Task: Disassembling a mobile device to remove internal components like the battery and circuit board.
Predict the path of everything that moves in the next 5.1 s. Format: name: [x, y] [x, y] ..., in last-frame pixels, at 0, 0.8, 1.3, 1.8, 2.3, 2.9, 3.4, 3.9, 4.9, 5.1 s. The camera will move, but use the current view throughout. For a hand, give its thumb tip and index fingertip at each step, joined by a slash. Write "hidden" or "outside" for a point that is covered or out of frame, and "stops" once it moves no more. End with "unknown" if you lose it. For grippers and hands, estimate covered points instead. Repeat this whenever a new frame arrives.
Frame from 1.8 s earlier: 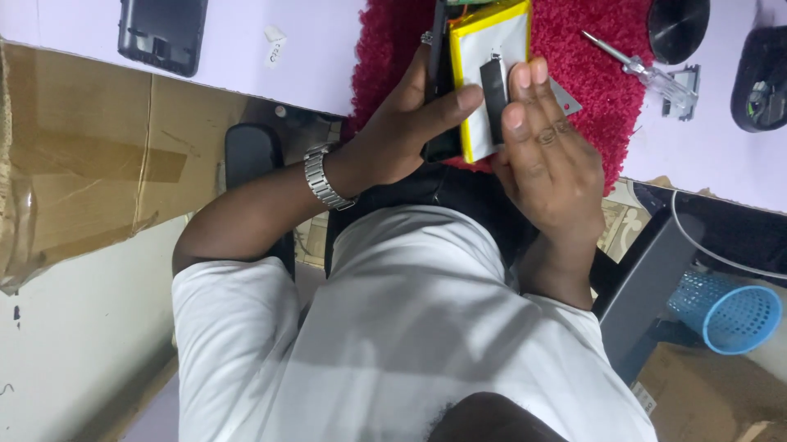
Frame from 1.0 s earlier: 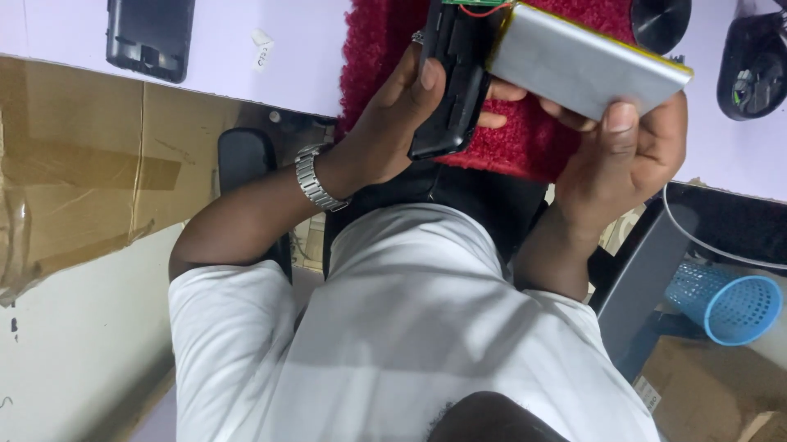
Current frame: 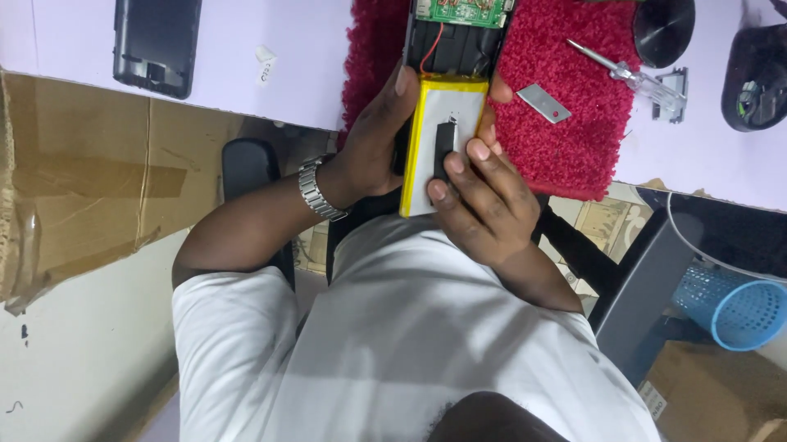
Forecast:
silver battery with yellow edges: [444, 145] [450, 152] [448, 158] [445, 160] [449, 158] [447, 163] [450, 162] [449, 164] [447, 156] [446, 157]
black power bank casing: [455, 59] [465, 79] [466, 86] [458, 90] [464, 84] [462, 90] [468, 87] [476, 92] [475, 83] [475, 82]
green circuit board with cables: [462, 11] [484, 29] [489, 39] [482, 40] [484, 36] [489, 45] [487, 41] [490, 50] [494, 37] [495, 38]
left hand: [406, 75]/[470, 69] [435, 115]/[476, 76] [439, 118]/[470, 78] [434, 117]/[470, 82] [437, 118]/[474, 71] [440, 120]/[472, 80] [442, 115]/[501, 106] [431, 117]/[503, 93] [440, 100]/[503, 98] [444, 101]/[504, 104]
right hand: [437, 190]/[436, 186] [494, 33]/[530, 43] [504, 36]/[544, 6] [515, 48]/[518, 42] [491, 31]/[517, 46] [505, 41]/[519, 86] [504, 49]/[509, 75] [581, 56]/[583, 49] [622, 67]/[605, 82] [614, 46]/[599, 57]

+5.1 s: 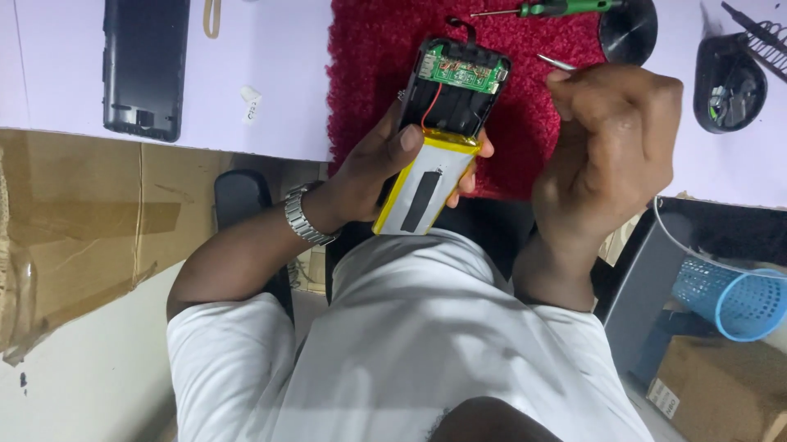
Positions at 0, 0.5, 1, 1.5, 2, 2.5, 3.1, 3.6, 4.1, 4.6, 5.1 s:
black power bank casing: [448, 114] [447, 112] [450, 115] [454, 121] [453, 117] [447, 107] [438, 107] [440, 112] [441, 116] [446, 131] [457, 143]
green circuit board with cables: [462, 72] [462, 70] [467, 75] [471, 83] [469, 77] [462, 68] [462, 68] [461, 77] [462, 84] [466, 102] [475, 116]
small metal blade: hidden hidden hidden [523, 76] hidden hidden hidden hidden [507, 70] stops
left hand: [417, 136]/[478, 130] [418, 132]/[478, 122] [422, 137]/[478, 126] [422, 141]/[479, 136] [416, 138]/[479, 132] [421, 134]/[474, 128] [425, 130]/[463, 113] [423, 136]/[463, 113] [417, 141]/[472, 123] [423, 163]/[455, 122] [429, 168]/[485, 136]
right hand: [574, 75]/[560, 86] [524, 72]/[520, 69] [554, 85]/[520, 77] [549, 59]/[534, 64] [588, 33]/[566, 11] [471, 82]/[517, 70] [476, 72]/[477, 91] [482, 67]/[493, 90] [481, 81]/[493, 92] [488, 117]/[499, 105] [574, 53]/[493, 75]

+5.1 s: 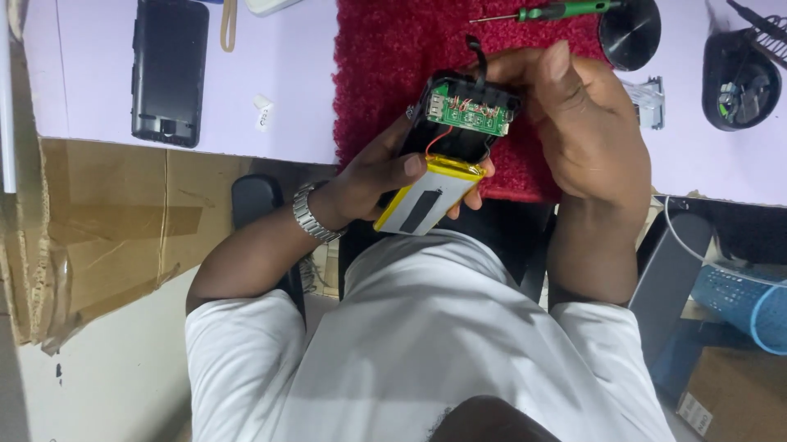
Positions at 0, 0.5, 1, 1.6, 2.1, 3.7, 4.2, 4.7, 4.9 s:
silver battery with yellow edges: [428, 196] [419, 181] [456, 174] [462, 177] [461, 189] [447, 181] stops
black power bank casing: [451, 141] [421, 116] [492, 60] [481, 80] [452, 69] [455, 89] [470, 89] [457, 90] [461, 89]
green circuit board with cables: [469, 114] [432, 67] hidden hidden hidden hidden hidden hidden hidden
left hand: [422, 165]/[481, 134] [406, 135]/[428, 89] [485, 111]/[452, 10] [450, 149]/[460, 126] [458, 154]/[478, 109] [446, 107]/[443, 18] [440, 72]/[456, 33] [448, 137]/[429, 100] [425, 91]/[443, 93]
right hand: [557, 48]/[486, 75] [513, 142]/[489, 66] [511, 114]/[480, 58] [526, 104]/[436, 70] [498, 116]/[463, 64] [502, 94]/[422, 87] [500, 98]/[437, 68] [498, 97]/[428, 80] [500, 97]/[435, 88]

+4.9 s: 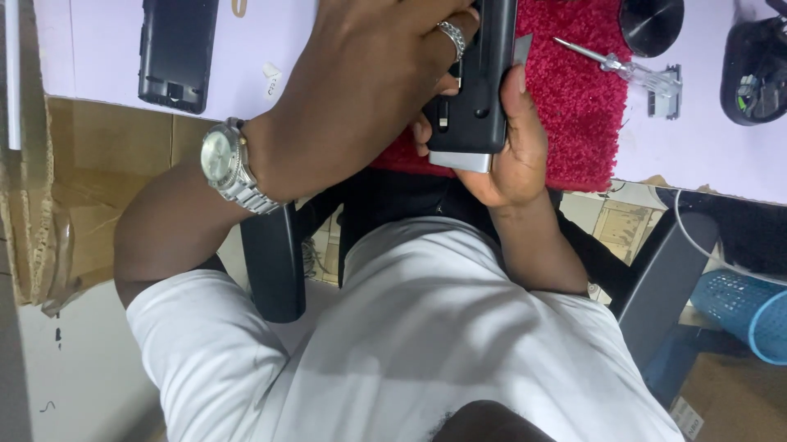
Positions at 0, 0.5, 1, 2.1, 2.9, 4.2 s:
black power bank casing: [480, 64] [475, 63] [457, 67] [467, 72] [473, 82] [466, 78]
left hand: [444, 60]/[461, 64] [446, 52]/[454, 37] [423, 5]/[383, 39] [430, 106]/[446, 52] [423, 107]/[446, 53] [424, 117]/[437, 75]
right hand: [519, 74]/[452, 63] [513, 77]/[444, 57] [516, 83]/[428, 65] [508, 76]/[441, 39] [507, 80]/[446, 44] [502, 83]/[441, 59]

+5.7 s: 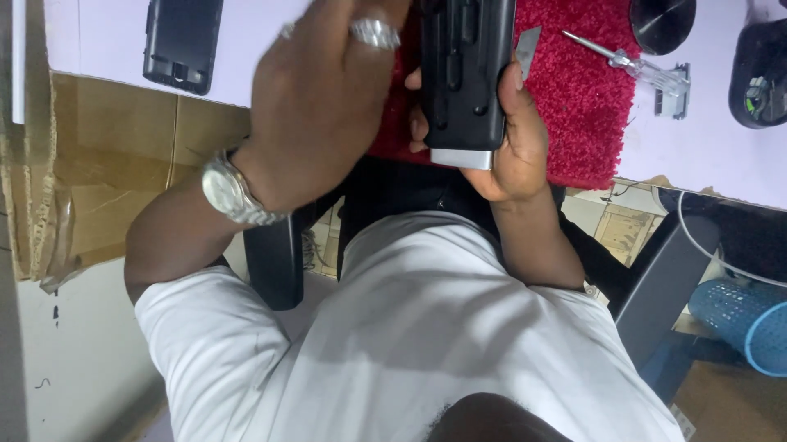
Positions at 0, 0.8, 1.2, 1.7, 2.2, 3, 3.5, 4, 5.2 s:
silver battery with yellow edges: [461, 157] [463, 156] [464, 162] [504, 64] [483, 73] [478, 71] [476, 97] [488, 108] [430, 106]
black power bank casing: [467, 64] [468, 65] [469, 71] [475, 60] [463, 53] [456, 54] [455, 71] [459, 77] [480, 71]
green circuit board with cables: hidden hidden hidden [455, 7] [439, 18] [433, 24] [436, 31] [442, 39] hidden
left hand: [384, 24]/[401, 22] outside/[407, 14] [447, 35]/[419, 30] outside/[433, 5] unknown
right hand: [516, 70]/[430, 54] [523, 62]/[434, 54] [518, 76]/[432, 56] [440, 97]/[474, 29] [426, 98]/[450, 43] [432, 97]/[446, 38] [409, 141]/[489, 34] [456, 151]/[528, 63] [552, 104]/[425, 91]

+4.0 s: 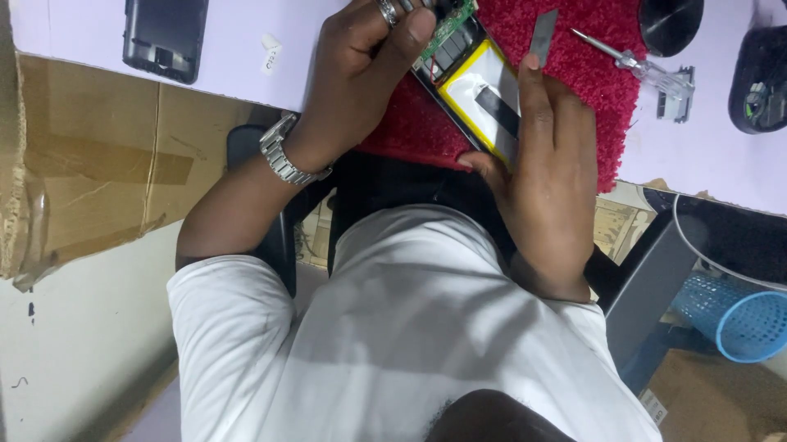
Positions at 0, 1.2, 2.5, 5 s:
silver battery with yellow edges: [488, 107] [430, 105] [452, 110] [452, 110]
black power bank casing: [461, 76] [486, 72] [482, 36] [518, 61]
green circuit board with cables: [445, 34] hidden [374, 45] [414, 16]
soldering iron: hidden hidden outside [759, 69]
left hand: [423, 22]/[388, 62] [296, 9]/[301, 16] [384, 27]/[381, 15] outside
right hand: [454, 151]/[532, 63] [559, 110]/[424, 89] [461, 177]/[521, 87] outside

